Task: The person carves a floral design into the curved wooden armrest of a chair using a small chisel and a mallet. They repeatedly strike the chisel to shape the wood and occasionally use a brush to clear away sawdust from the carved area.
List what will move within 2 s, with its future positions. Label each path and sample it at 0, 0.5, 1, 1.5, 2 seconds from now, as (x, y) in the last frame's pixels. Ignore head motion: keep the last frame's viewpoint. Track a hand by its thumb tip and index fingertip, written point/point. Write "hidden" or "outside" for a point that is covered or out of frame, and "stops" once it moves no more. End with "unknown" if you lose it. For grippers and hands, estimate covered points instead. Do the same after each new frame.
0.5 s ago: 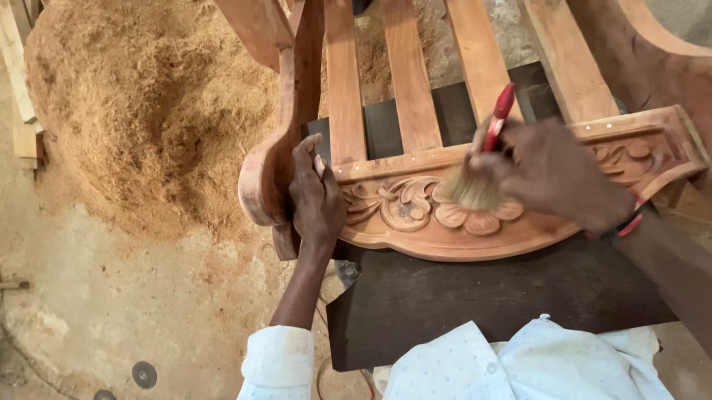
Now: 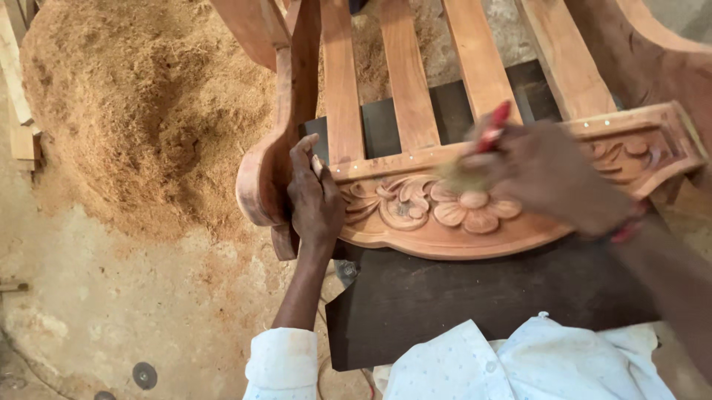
red-handled paintbrush: (479, 150) (451, 157) (456, 163) (509, 165) (539, 171)
left hand: (319, 165)/(312, 136) (317, 165)/(309, 136) (319, 165)/(314, 139) (333, 165)/(326, 135) (341, 176)/(334, 149)
right hand: (483, 166)/(473, 152) (447, 170)/(446, 172) (451, 169)/(455, 169) (498, 190)/(500, 185) (521, 191)/(524, 182)

